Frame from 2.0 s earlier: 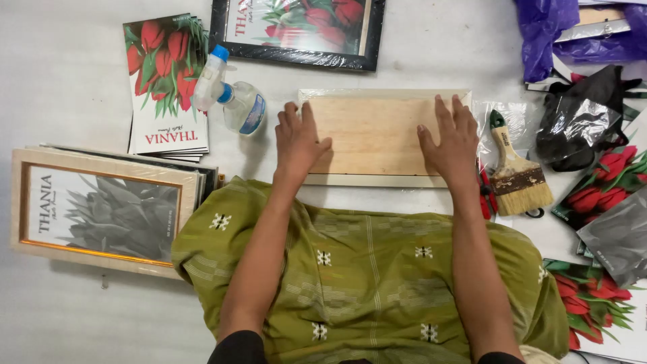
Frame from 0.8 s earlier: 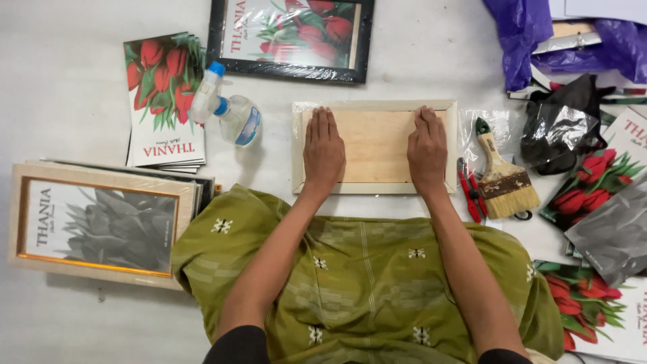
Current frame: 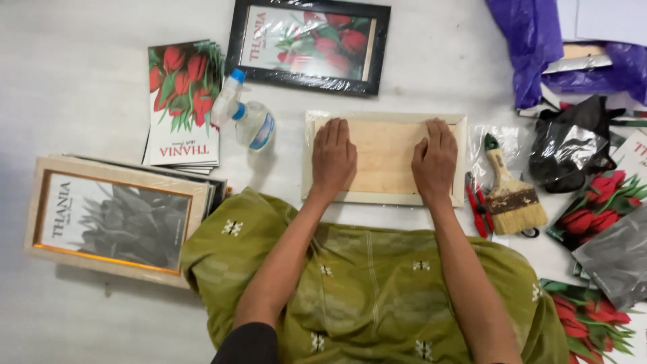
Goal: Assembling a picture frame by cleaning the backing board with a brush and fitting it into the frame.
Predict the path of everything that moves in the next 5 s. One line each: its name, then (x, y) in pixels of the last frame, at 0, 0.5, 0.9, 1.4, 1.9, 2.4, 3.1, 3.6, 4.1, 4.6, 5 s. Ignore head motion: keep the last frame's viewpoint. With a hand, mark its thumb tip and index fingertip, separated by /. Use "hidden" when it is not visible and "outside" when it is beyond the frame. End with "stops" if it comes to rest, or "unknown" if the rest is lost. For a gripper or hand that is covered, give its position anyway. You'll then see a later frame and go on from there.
cream picture frame with wooden backing board: (384, 159) (384, 162) (386, 161) (392, 164) (389, 168) (401, 158) (400, 166) (404, 166) (431, 175) (424, 182) (431, 185)
left hand: (350, 139)/(346, 120) (346, 137)/(344, 123) (348, 138)/(346, 125) (342, 141)/(338, 128) (337, 127)/(306, 129) (339, 122)/(315, 113) (349, 135)/(341, 123) (358, 133)/(348, 122) (363, 156)/(358, 149) (352, 167)/(357, 153) (345, 171)/(356, 161)
right hand: (425, 142)/(426, 122) (401, 136)/(405, 122) (424, 129)/(421, 116) (442, 127)/(450, 111) (455, 129)/(466, 137) (480, 125)/(491, 121) (473, 145)/(486, 130) (447, 152)/(470, 138) (379, 158)/(391, 147) (375, 169)/(384, 157) (375, 179)/(385, 165)

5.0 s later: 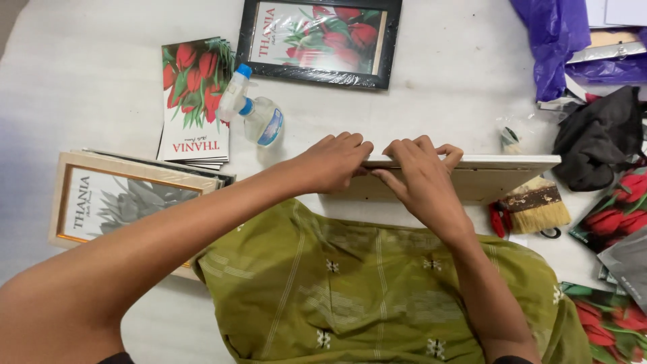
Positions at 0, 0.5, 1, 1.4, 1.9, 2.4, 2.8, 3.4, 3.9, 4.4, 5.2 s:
cream picture frame with wooden backing board: (435, 180) (431, 173) (427, 171) (423, 169) (398, 148) (392, 149) (394, 146) (400, 146) (402, 145) (402, 146) (397, 151)
left hand: (349, 167)/(360, 157) (355, 171)/(351, 163) (353, 172)/(353, 166) (347, 171)/(351, 155) (338, 124)/(341, 110) (306, 120)/(309, 103) (325, 150)/(308, 140) (343, 160)/(315, 138) (345, 160)/(317, 137) (347, 159)/(317, 139) (350, 134)/(341, 113)
right hand: (377, 174)/(387, 160) (380, 172)/(383, 155) (376, 170)/(381, 163) (378, 170)/(377, 153) (421, 120)/(432, 91) (460, 139)/(478, 127) (457, 134)/(477, 128) (456, 128)/(481, 127) (455, 128)/(484, 126) (464, 130)/(486, 133) (471, 132)/(484, 124)

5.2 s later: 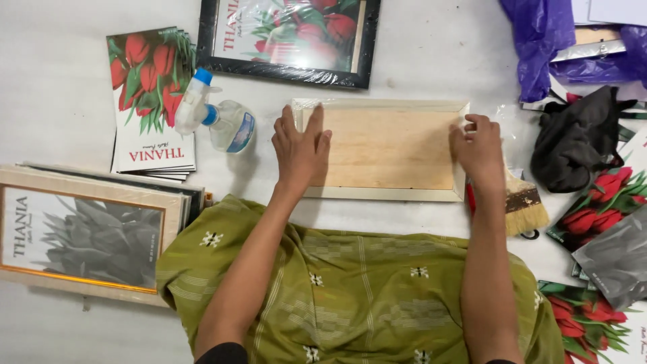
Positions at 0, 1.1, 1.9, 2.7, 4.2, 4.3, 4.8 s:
left hand: (329, 132)/(318, 107) (341, 138)/(332, 118) (343, 128)/(339, 108) (345, 131)/(344, 111) (336, 131)/(340, 117) (314, 132)/(311, 111) (328, 164)/(294, 133)
right hand: (456, 129)/(468, 119) (411, 151)/(436, 124) (390, 154)/(407, 128) (356, 125)/(348, 112) (472, 147)/(474, 139) (473, 148)/(473, 140) (439, 156)/(474, 138)

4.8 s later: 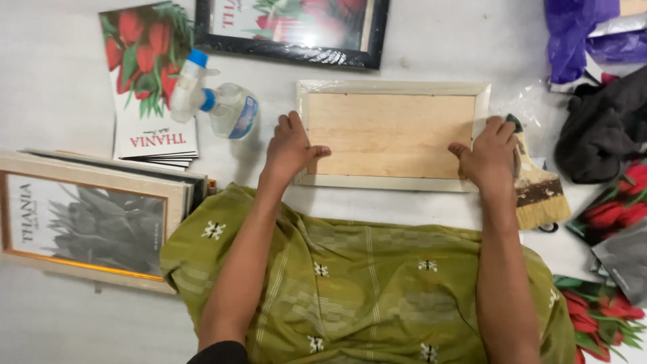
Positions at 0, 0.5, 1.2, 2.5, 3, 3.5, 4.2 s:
cream picture frame with wooden backing board: (390, 135) (386, 136) (370, 132) (380, 136) (368, 128) (365, 105) (367, 112)
wide paintbrush with green-tipped handle: (532, 182) (532, 182) (532, 182) (569, 181) (586, 195) (599, 200) (632, 208)
clear plastic wrap: (521, 104) (521, 104) (512, 117) (579, 114) (560, 124) (592, 100) (636, 84)
left hand: (331, 152)/(295, 119) (320, 148)/(290, 119) (296, 100)/(291, 100) (305, 115)/(290, 121) (284, 102)/(283, 110) (263, 90)/(269, 98) (271, 93)/(277, 100)
right hand: (450, 146)/(488, 127) (456, 137)/(487, 126) (495, 131)/(487, 120) (597, 143)/(610, 141) (586, 150)/(588, 150) (615, 137)/(612, 140) (644, 136)/(636, 135)

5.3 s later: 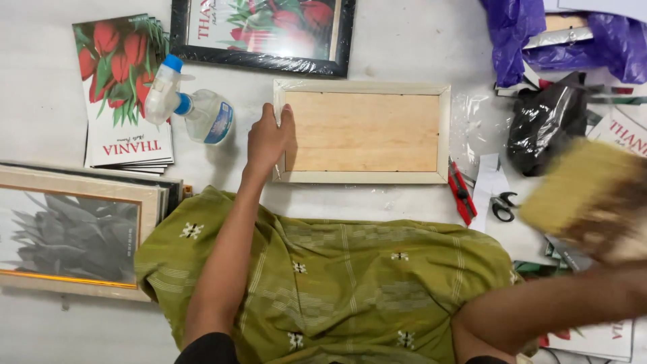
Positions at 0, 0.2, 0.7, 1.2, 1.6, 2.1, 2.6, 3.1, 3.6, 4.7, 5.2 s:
cream picture frame with wooden backing board: (362, 132) (364, 132) (360, 130) (354, 138) (349, 136) (349, 145) (344, 142) (350, 134) (346, 142) (341, 150) (357, 137)
wide paintbrush with green-tipped handle: (617, 217) (483, 135) (381, 146) (359, 153) (383, 153) (343, 154) (457, 161) (433, 162) (514, 184) (317, 108) (420, 104)
left hand: (288, 108)/(281, 119) (285, 115)/(279, 122) (272, 119)/(267, 107) (272, 123)/(272, 105) (277, 115)/(275, 101) (268, 114)/(277, 109) (267, 112)/(274, 112) (278, 108)/(274, 100) (382, 181)/(386, 157) (273, 118)/(263, 93) (286, 113)/(275, 101)
right hand: (619, 170)/(631, 113) (526, 113)/(512, 93) (376, 140)/(383, 131) (358, 147)/(366, 142) (376, 145)/(384, 142) (346, 149)/(361, 142) (455, 155)/(464, 150) (426, 162)/(433, 156) (581, 163)/(538, 179) (326, 90)/(329, 88) (434, 87)/(442, 85)

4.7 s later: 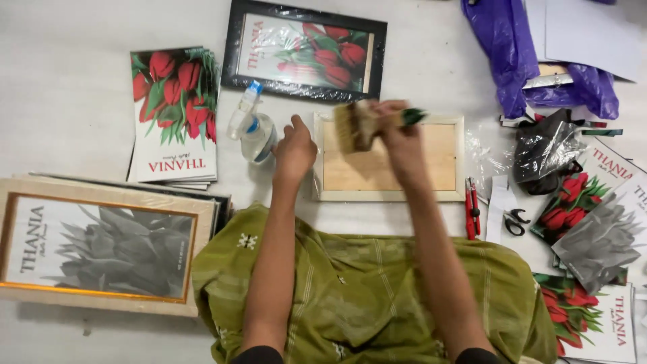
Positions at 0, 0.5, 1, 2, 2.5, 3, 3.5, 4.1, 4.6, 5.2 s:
wide paintbrush with green-tipped handle: (370, 123) (438, 127) (451, 125) (399, 140) (330, 134) (335, 185) (419, 165) (472, 172) (368, 168) (384, 113)
left hand: (304, 142)/(295, 120) (312, 138)/(300, 128) (296, 138)/(290, 127) (278, 154)/(270, 156) (277, 157)/(272, 159) (276, 157)/(273, 159) (279, 157)/(271, 158) stops
right hand: (380, 109)/(380, 108) (451, 113)/(454, 112) (436, 141)/(434, 134) (397, 147)/(402, 135) (331, 138)/(328, 124) (337, 198)/(336, 196) (396, 162)/(403, 165) (454, 174)/(449, 186) (359, 172)/(362, 165) (380, 119)/(383, 120)

